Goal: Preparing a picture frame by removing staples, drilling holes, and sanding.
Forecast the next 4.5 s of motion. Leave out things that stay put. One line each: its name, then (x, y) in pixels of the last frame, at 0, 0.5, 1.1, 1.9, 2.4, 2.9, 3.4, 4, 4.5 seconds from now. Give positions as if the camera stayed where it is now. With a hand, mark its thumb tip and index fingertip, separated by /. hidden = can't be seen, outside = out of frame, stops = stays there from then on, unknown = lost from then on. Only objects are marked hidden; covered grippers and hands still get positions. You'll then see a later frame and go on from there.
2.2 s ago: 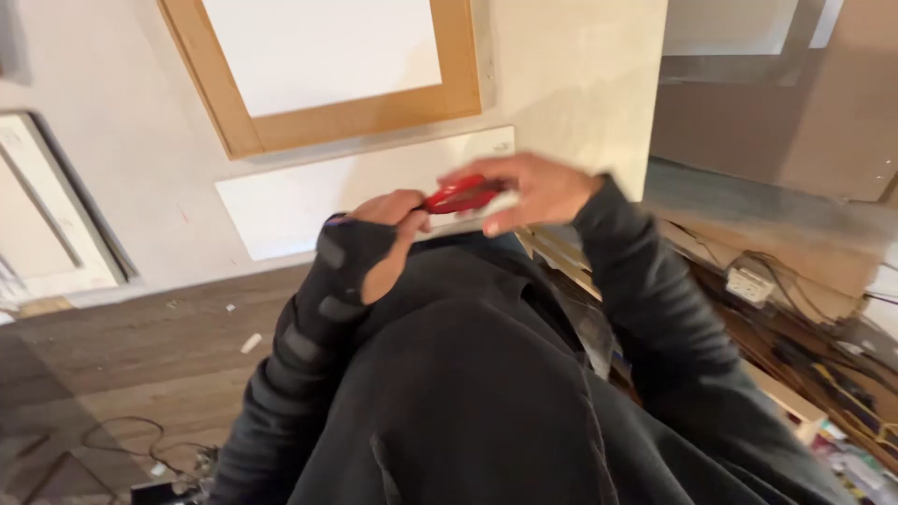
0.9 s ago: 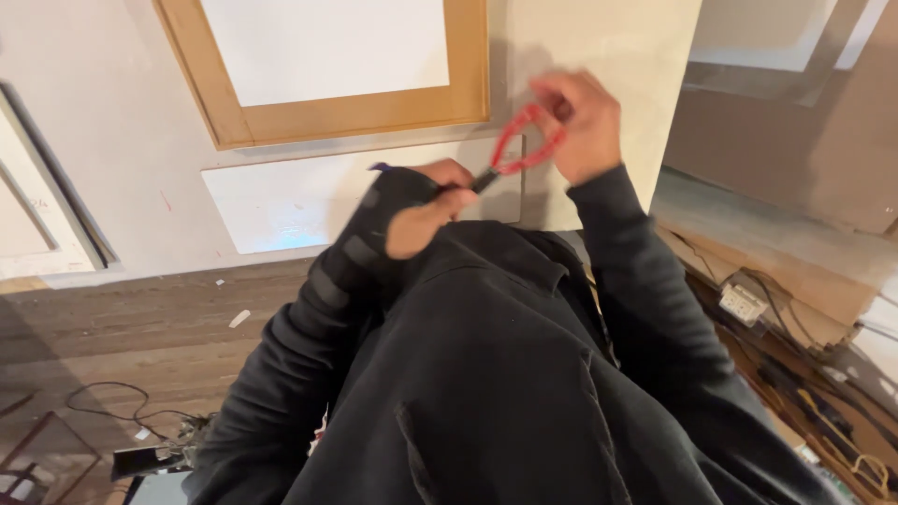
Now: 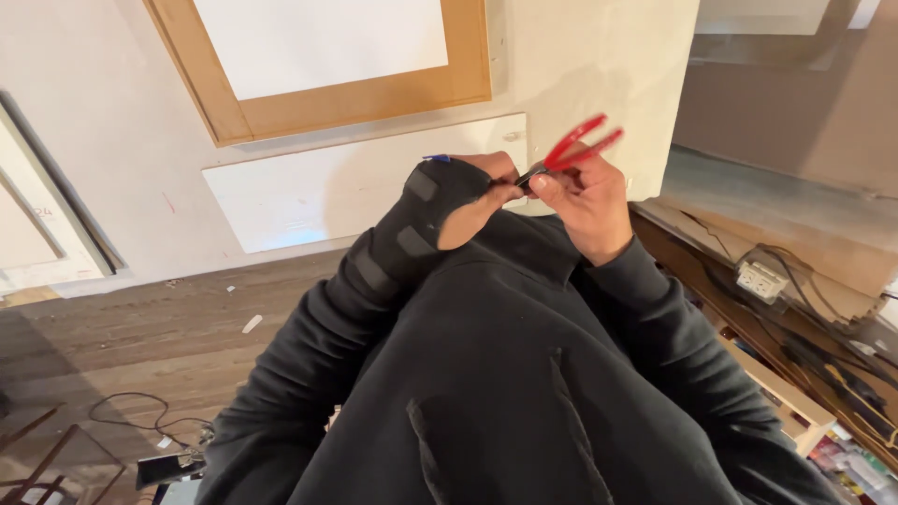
red-handled pliers: (561, 157) (668, 120) (610, 118) (560, 112) (538, 138) (563, 141) (568, 104) (544, 28) (537, 31)
left hand: (513, 189)/(507, 191) (506, 90)/(500, 50) (556, 162)/(550, 153) (521, 165)/(512, 160) (498, 175)/(491, 172) (482, 174)/(470, 118) (465, 178)/(468, 129) (496, 133)/(488, 72) (488, 119)/(473, 53)
right hand: (538, 184)/(539, 170) (637, 135)/(646, 120) (589, 138)/(591, 124) (583, 111)/(575, 111) (544, 150)/(536, 140) (539, 176)/(553, 161) (550, 136)/(562, 115) (522, 46)/(533, 29) (520, 47)/(528, 30)

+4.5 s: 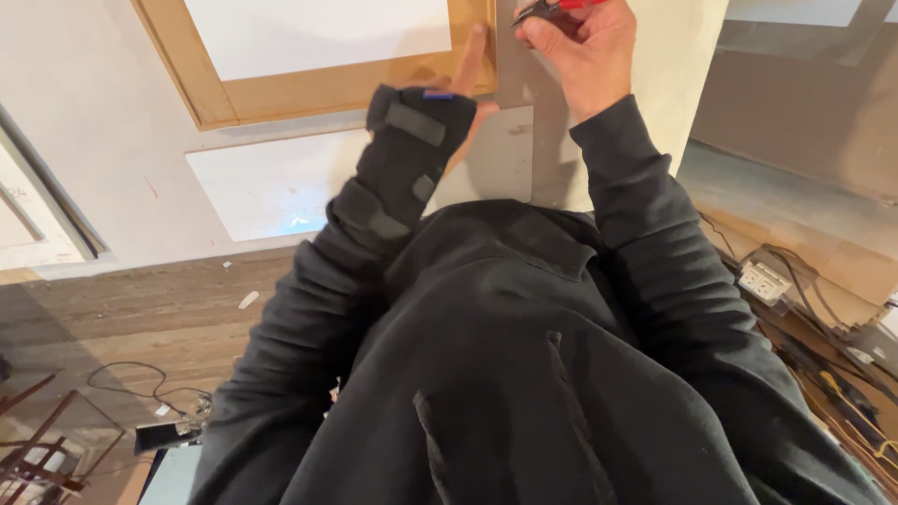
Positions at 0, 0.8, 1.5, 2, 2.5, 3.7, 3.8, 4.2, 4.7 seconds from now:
red-handled pliers: (554, 6) (552, 1) (542, 7) (544, 9) (544, 11) (528, 29) (525, 35) (509, 26) (509, 29)
left hand: (493, 106)/(479, 29) (491, 150)/(481, 70) (508, 148)/(489, 59) (495, 115)/(477, 32) (472, 103)/(469, 32) (465, 86)/(474, 23) (476, 73)/(476, 15) (488, 17)/(484, 17) (482, 22)/(486, 22)
right hand: (534, 23)/(545, 4) (534, 15)/outside (520, 29)/(534, 12) (520, 29)/(534, 12) (519, 32)/(534, 17) (510, 39)/(520, 24) (522, 40)/(524, 26) (519, 38)/(517, 25) (514, 38)/(514, 24)

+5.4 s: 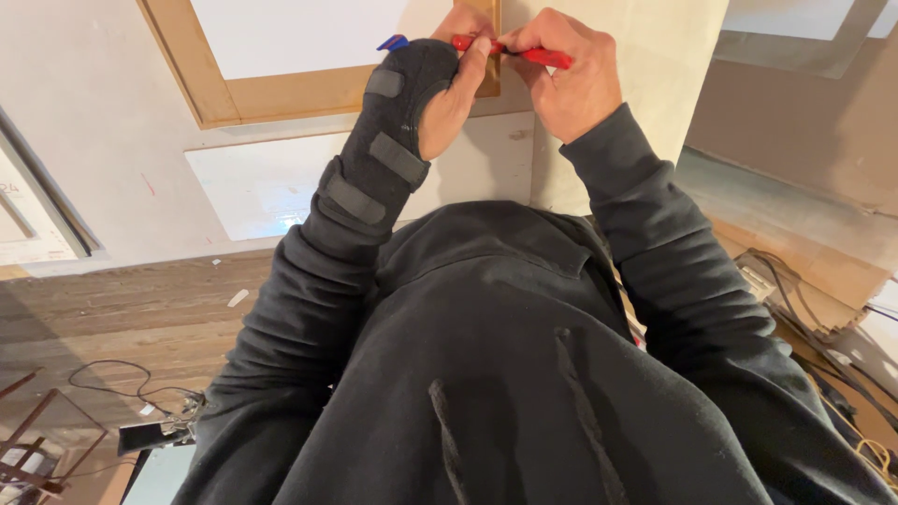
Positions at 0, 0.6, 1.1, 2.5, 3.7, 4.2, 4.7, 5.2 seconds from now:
red-handled pliers: (509, 52) (506, 54) outside (226, 61) hidden hidden hidden (184, 70)
left hand: (484, 44)/(487, 37) (482, 43)/(483, 40) (499, 134)/(487, 79) (191, 97)/(185, 82) unknown
right hand: (515, 55)/(524, 47) (516, 55)/(526, 47) outside (194, 69)/(201, 58) unknown

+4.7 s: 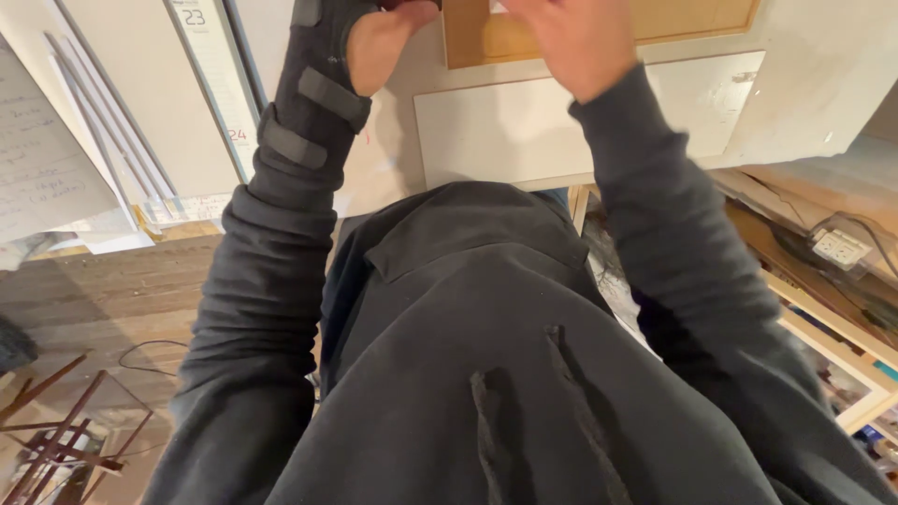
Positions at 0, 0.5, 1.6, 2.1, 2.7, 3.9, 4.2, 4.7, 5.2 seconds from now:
red-handled pliers: hidden outside outside outside outside outside (463, 5) (467, 14) (464, 22)
left hand: (424, 11)/(428, 16) outside/(431, 12) outside/(431, 13) outside/(433, 8) outside/(432, 6) (433, 7)/outside (432, 19)/outside (420, 35)/(445, 4) (434, 34)/(454, 9)
right hand: (511, 7)/outside (498, 146)/(502, 139) (500, 141)/(505, 135) (500, 141)/(504, 136) (501, 139)/(505, 133) outside outside (484, 3)/(480, 8) (479, 9)/(479, 16)

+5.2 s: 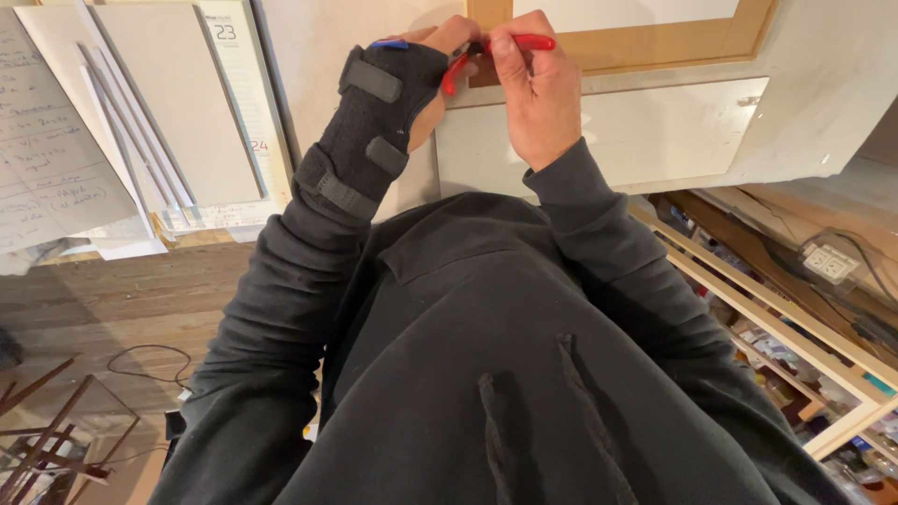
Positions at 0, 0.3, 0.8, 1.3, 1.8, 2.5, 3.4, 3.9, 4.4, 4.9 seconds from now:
red-handled pliers: (483, 49) (492, 42) (491, 46) (490, 48) (486, 43) (341, 19) (824, 102) outside stops
left hand: (453, 59)/(474, 37) (455, 52)/(471, 40) (453, 61)/(469, 44) (453, 61)/(473, 41) (462, 52)/(471, 44) (351, 14)/(358, 36) (562, 213)/(562, 201) (483, 140)/(462, 164) (483, 137)/(462, 160) (437, 69)/(444, 9)
right hand: (498, 38)/(496, 43) (514, 33)/(501, 37) (512, 39)/(502, 41) (509, 43)/(501, 45) (506, 44)/(503, 43) (498, 99)/(502, 96) (834, 111)/(805, 96) (851, 28)/outside (733, 63)/(773, 43) (742, 25)/outside

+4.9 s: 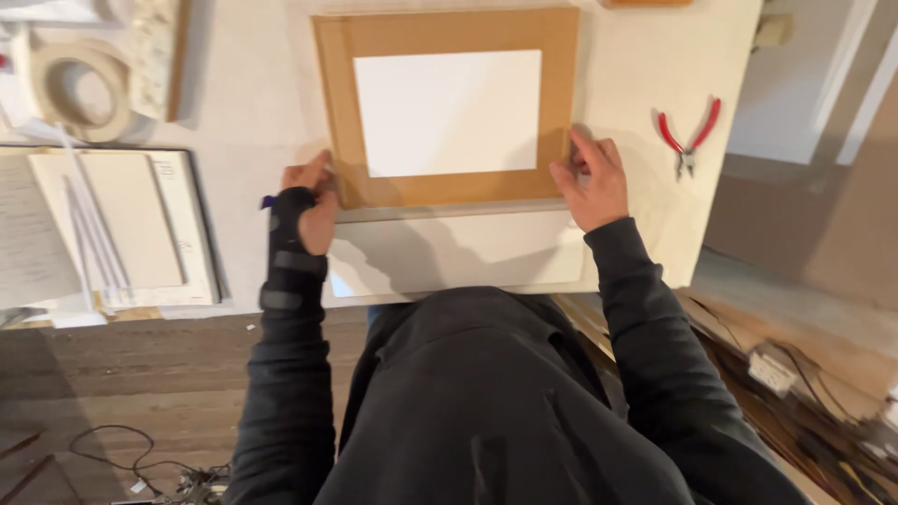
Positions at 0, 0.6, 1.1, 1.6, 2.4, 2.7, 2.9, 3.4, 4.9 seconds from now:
orange and black cordless drill: hidden outside outside outside outside outside outside (215, 333) (382, 254)
left hand: (323, 193)/(323, 156) (311, 189)/(309, 153) (321, 170)/(310, 150) (251, 272)/(243, 240) outside outside outside (180, 384)/(218, 359) (291, 260)/(287, 228)
right hand: (557, 170)/(574, 131) (532, 172)/(547, 130) unknown

